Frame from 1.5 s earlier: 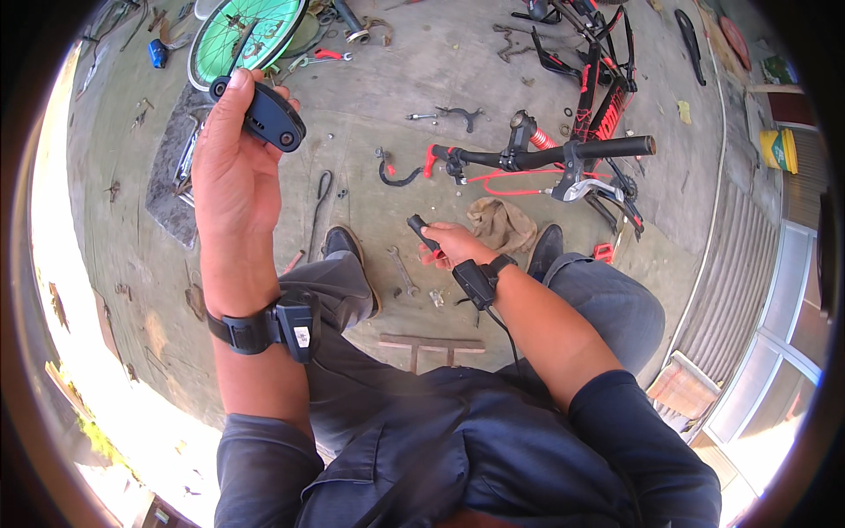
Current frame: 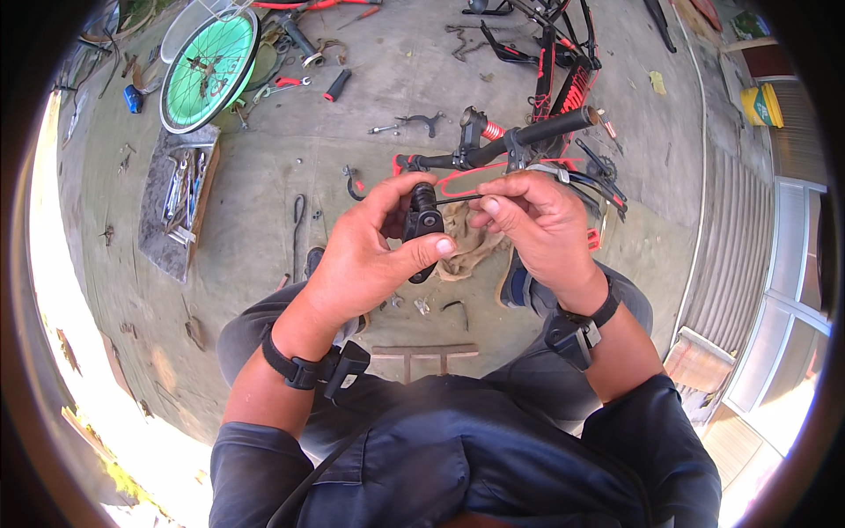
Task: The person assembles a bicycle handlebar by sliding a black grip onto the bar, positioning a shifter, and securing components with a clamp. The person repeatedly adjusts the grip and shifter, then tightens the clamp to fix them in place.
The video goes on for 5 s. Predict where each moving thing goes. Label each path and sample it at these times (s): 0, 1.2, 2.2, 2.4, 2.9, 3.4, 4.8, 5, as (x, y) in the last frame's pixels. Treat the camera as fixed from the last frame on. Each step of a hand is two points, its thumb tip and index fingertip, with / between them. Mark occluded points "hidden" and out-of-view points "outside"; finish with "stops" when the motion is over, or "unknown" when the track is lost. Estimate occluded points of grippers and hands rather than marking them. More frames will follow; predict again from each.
black folding hex key set: (422, 232) (428, 231) (414, 246) (415, 246) (428, 251) (435, 244) (468, 159) (467, 159)
left hand: (452, 245)/(431, 183) (394, 181)/(448, 204) (438, 234)/(445, 207) (430, 243)/(447, 209) (437, 250)/(456, 219) (433, 273)/(452, 216) (455, 186)/(471, 130) (455, 180)/(476, 127)
right hand: (487, 205)/(479, 190) (440, 256)/(440, 185) (434, 265)/(419, 210) (438, 261)/(422, 208) (453, 245)/(438, 207) (476, 198)/(452, 191) (551, 164)/(540, 160) (548, 163)/(537, 157)

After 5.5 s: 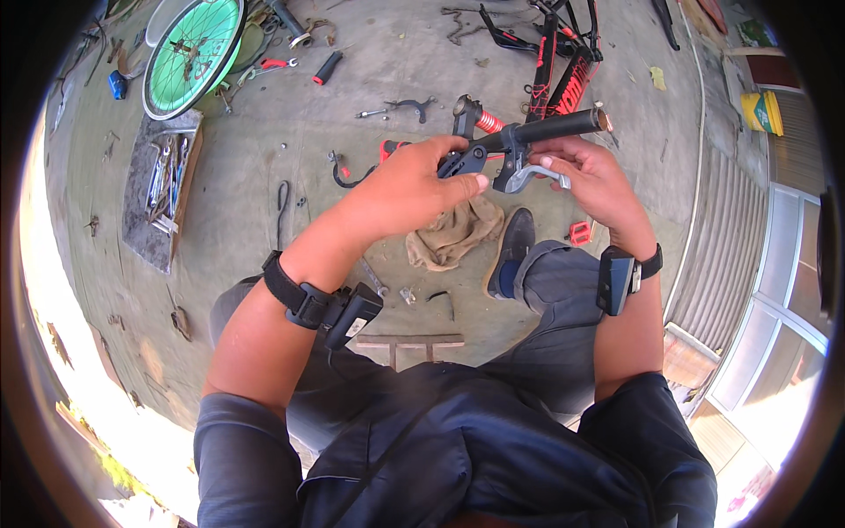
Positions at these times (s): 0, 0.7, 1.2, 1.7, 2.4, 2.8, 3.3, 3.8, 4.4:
black folding hex key set: (461, 164) (415, 189) (431, 202) (424, 206) (430, 215) (422, 208) (427, 221) (437, 222) (429, 237)
silver brake lever with black clamp: (524, 172) (545, 175) stops
left hand: (481, 186)/(462, 153) (402, 148)/(444, 145) (430, 186)/(454, 164) (435, 201)/(450, 163) (439, 237)/(451, 170) (432, 215)/(447, 157) (437, 228)/(455, 170) (442, 245)/(462, 168) (438, 229)/(454, 171)
right hand: (543, 158)/(531, 148) (472, 226)/(501, 151) (439, 235)/(453, 160) (458, 238)/(461, 174) (503, 167)/(491, 192) (423, 243)/(459, 173) (442, 229)/(457, 182) (475, 186)/(468, 167) (458, 245)/(449, 217)

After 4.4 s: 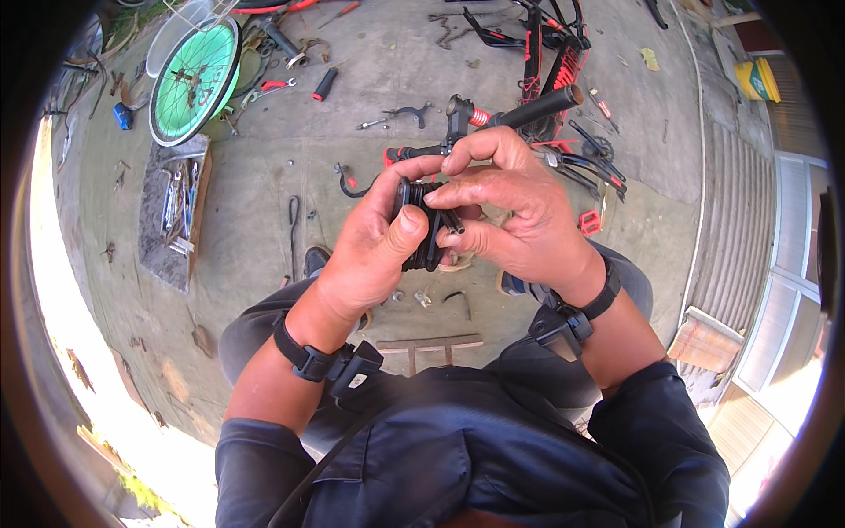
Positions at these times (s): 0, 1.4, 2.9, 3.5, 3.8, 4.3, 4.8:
black folding hex key set: (421, 224) (416, 205) (424, 209) (422, 211) (422, 211) (421, 211) (381, 179)
left hand: (423, 210)/(443, 162) (427, 230)/(421, 142) (431, 231)/(424, 150) (424, 233)/(424, 156) (423, 233)/(424, 158) (429, 240)/(428, 165) (372, 174)/(381, 128)
right hand: (451, 231)/(437, 202) (450, 216)/(437, 168) (431, 218)/(419, 191) (430, 220)/(419, 185) (428, 223)/(419, 189) (431, 225)/(419, 190) (486, 247)/(460, 205)

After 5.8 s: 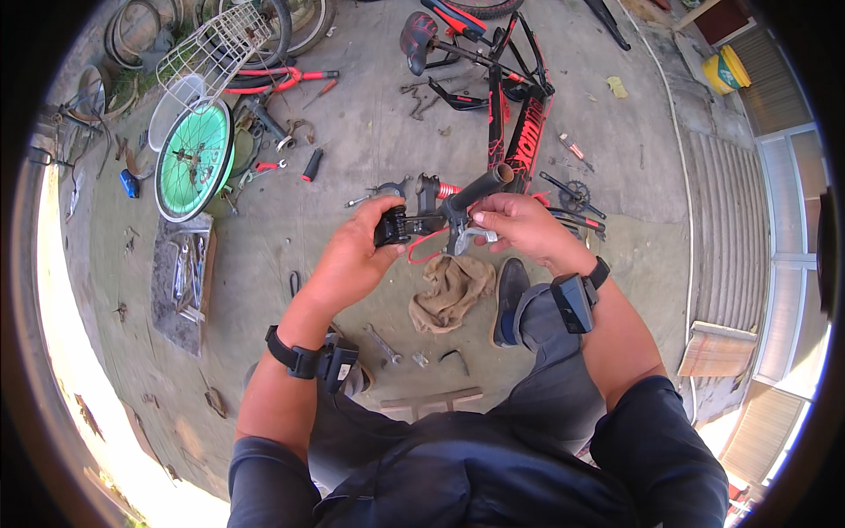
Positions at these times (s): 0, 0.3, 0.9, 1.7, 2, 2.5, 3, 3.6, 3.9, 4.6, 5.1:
black folding hex key set: (392, 226) (403, 228) (411, 226) (412, 227) (413, 225) (413, 225) (418, 227) (424, 246) (428, 248) (419, 184) (408, 230)
left hand: (397, 246)/(398, 202) (407, 250)/(410, 205) (408, 244)/(418, 202) (421, 246)/(417, 204) (428, 247)/(417, 202) (430, 245)/(409, 201) (431, 232)/(404, 215) (451, 284)/(409, 213) (425, 286)/(421, 209) (431, 154)/(408, 157) (395, 202)/(409, 210)
right hand: (476, 216)/(468, 215) (472, 219)/(464, 222) (471, 216)/(460, 219) (468, 212)/(457, 216) (465, 213)/(455, 217) (463, 211)/(453, 218) (460, 219)/(451, 222) (459, 218)/(453, 219) (457, 220)/(455, 226) stops

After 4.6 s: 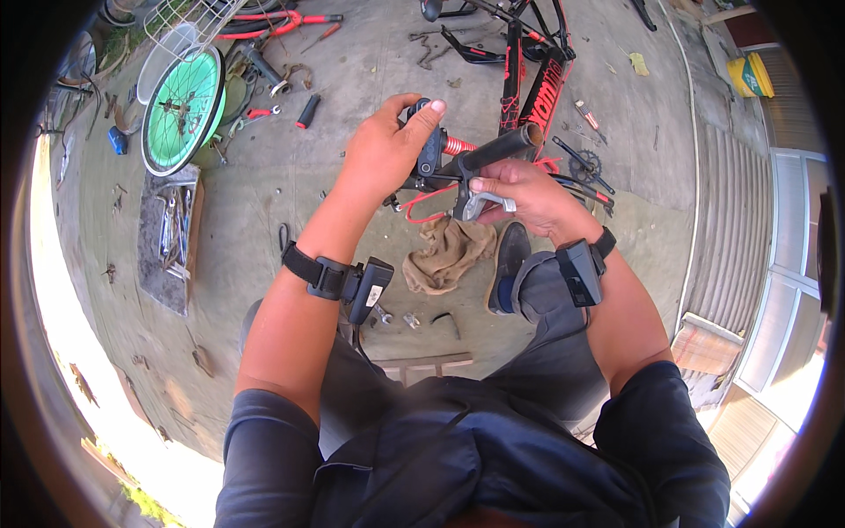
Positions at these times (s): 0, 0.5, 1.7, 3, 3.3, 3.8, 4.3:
black folding hex key set: (426, 137) (409, 185) (431, 130) (428, 201) (431, 168) (410, 173) (413, 209)
left hand: (443, 105)/(415, 106) (396, 155)/(411, 164) (463, 135)/(424, 105) (444, 257)/(403, 181) (448, 217)/(421, 151) (409, 129)/(406, 118) (398, 225)/(385, 193)

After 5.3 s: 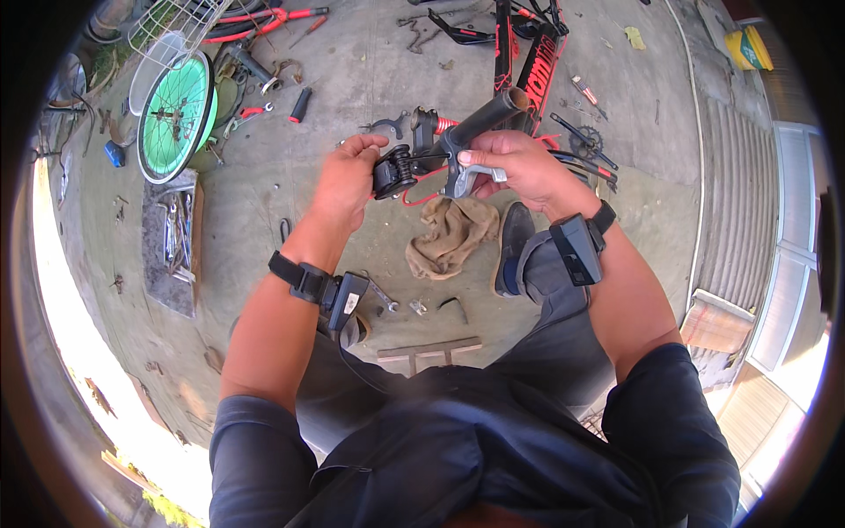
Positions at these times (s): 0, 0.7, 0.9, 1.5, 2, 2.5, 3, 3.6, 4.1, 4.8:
black folding hex key set: (392, 172) (413, 122) (395, 120) (406, 184) (402, 129) (392, 183) (394, 164) (365, 166) (396, 193) (393, 182)
silver brake lever with black clamp: (469, 176) (467, 170) (468, 169) (465, 169) (465, 170) (465, 170) (466, 167) (468, 168) (467, 168) (476, 158)
left hand: (376, 147)/(387, 142) (430, 154)/(395, 105) (402, 73)/(393, 73) (412, 221)/(383, 175) (411, 67)/(389, 64) (380, 158)/(393, 163) (420, 188)/(391, 144) (396, 168)/(366, 149) (413, 177)/(397, 176) (417, 179)/(392, 167)
right hand: (457, 154)/(456, 167) (455, 149)/(452, 160) (455, 152)/(453, 163) (453, 150)/(452, 165) (454, 150)/(451, 162) (453, 151)/(449, 164) (471, 149)/(457, 155) (457, 142)/(453, 141) (455, 140)/(443, 135) (460, 134)/(451, 134)

